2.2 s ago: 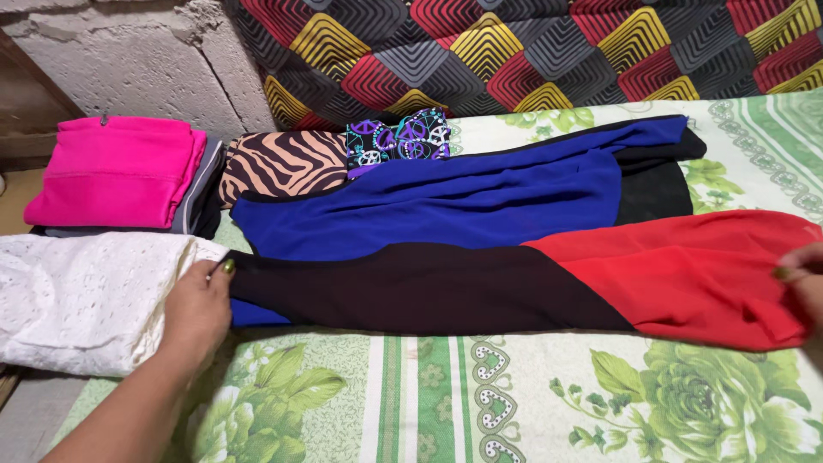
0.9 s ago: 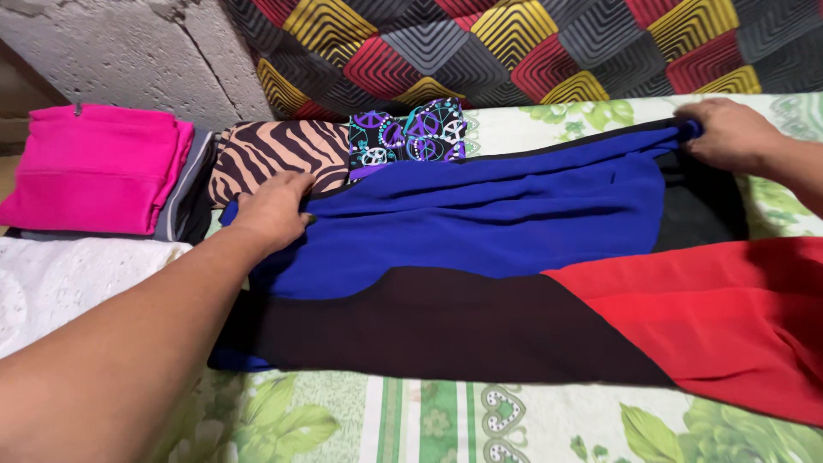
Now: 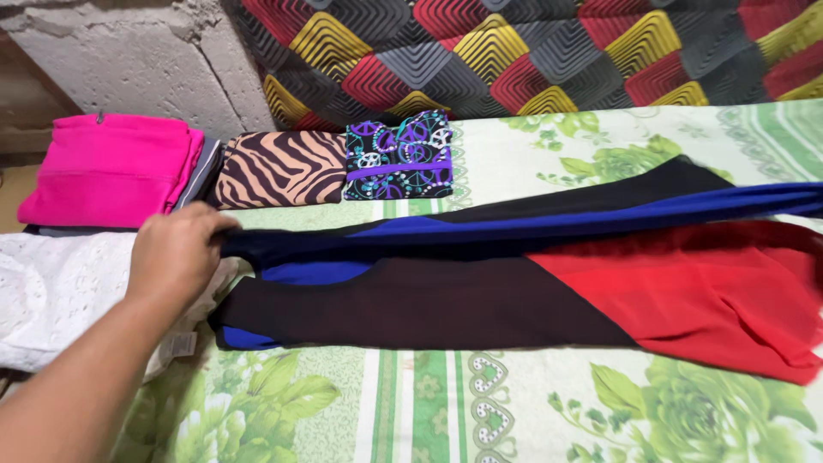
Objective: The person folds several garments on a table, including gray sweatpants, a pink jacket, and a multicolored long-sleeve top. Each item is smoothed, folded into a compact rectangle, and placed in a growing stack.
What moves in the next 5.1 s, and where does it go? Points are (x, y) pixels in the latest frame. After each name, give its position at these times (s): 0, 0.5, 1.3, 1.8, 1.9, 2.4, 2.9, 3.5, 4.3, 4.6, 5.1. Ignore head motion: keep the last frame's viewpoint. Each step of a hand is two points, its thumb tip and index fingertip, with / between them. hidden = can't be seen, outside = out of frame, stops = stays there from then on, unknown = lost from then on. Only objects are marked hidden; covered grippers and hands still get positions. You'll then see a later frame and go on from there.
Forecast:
black, blue and red color-block garment: (514, 264) (525, 280) (519, 278) (521, 283) (523, 283) (521, 283) (500, 282) (504, 281) (507, 282) (519, 280) (541, 281)
left hand: (220, 242)/(234, 228) (212, 291)/(228, 268) (233, 306)/(242, 269) (271, 294)/(294, 270) (258, 283)/(287, 259) (242, 285)/(277, 264) (396, 282)/(400, 247) (326, 272)/(318, 238) (238, 294)/(193, 327) (282, 274)/(232, 268) (440, 224)/(426, 196)
right hand: (747, 203)/(734, 181) (750, 260)/(743, 239) (733, 211)/(750, 196) (741, 257)/(714, 238) (761, 248)/(729, 232) (784, 294)/(761, 285) (572, 263)/(572, 234) (716, 242)/(738, 225) (686, 254)/(692, 221) (684, 254)/(691, 221) (617, 203)/(598, 207)

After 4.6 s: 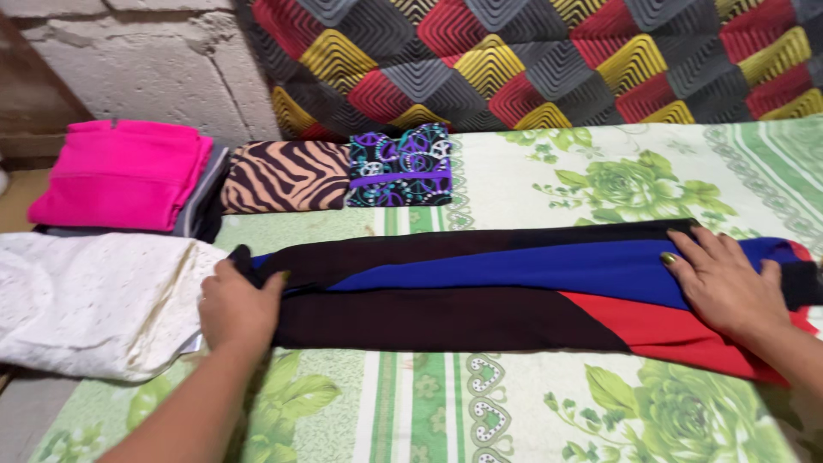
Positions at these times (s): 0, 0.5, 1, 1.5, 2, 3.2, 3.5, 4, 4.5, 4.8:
black, blue and red color-block garment: (514, 288) (535, 287) (551, 289) (646, 287) (616, 290) (440, 295) (444, 300) (462, 299) (524, 280) (531, 288)
left hand: (284, 279)/(235, 272) (439, 231)/(426, 204) (415, 239)/(416, 224) (517, 262)/(499, 222) (521, 266)/(493, 241) (305, 278)/(285, 265) (327, 288)/(328, 294) (400, 264)/(387, 226) (457, 253)/(454, 224) (491, 276)/(493, 236)
right hand: (673, 266)/(680, 234) (608, 214)/(590, 218) (526, 258)/(525, 244) (755, 260)/(756, 244) (645, 270)/(643, 254) (502, 281)/(502, 247) (491, 280)/(489, 247) (469, 239)/(447, 247) (561, 250)/(552, 243) (572, 229)/(587, 200)

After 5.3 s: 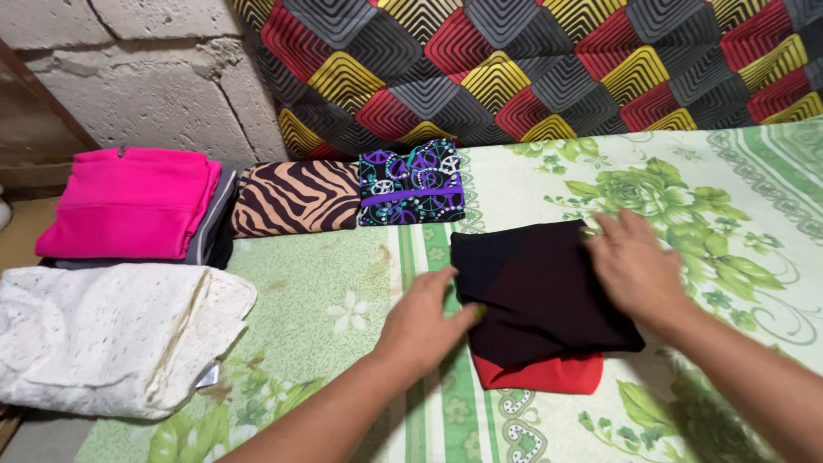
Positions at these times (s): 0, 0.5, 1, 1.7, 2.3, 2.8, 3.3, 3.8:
left hand: (478, 311)/(451, 269) (504, 368)/(498, 359) (494, 367)/(491, 364) (516, 367)/(517, 355) (517, 386)/(526, 385) (526, 368)/(532, 364) (546, 369)/(542, 362) (523, 312)/(513, 272)
right hand: (589, 240)/(594, 216) (544, 267)/(546, 252) (472, 246)/(475, 242) (524, 256)/(526, 242) (545, 239)/(547, 234) (585, 238)/(601, 251) (602, 236)/(612, 243) (579, 272)/(581, 240)

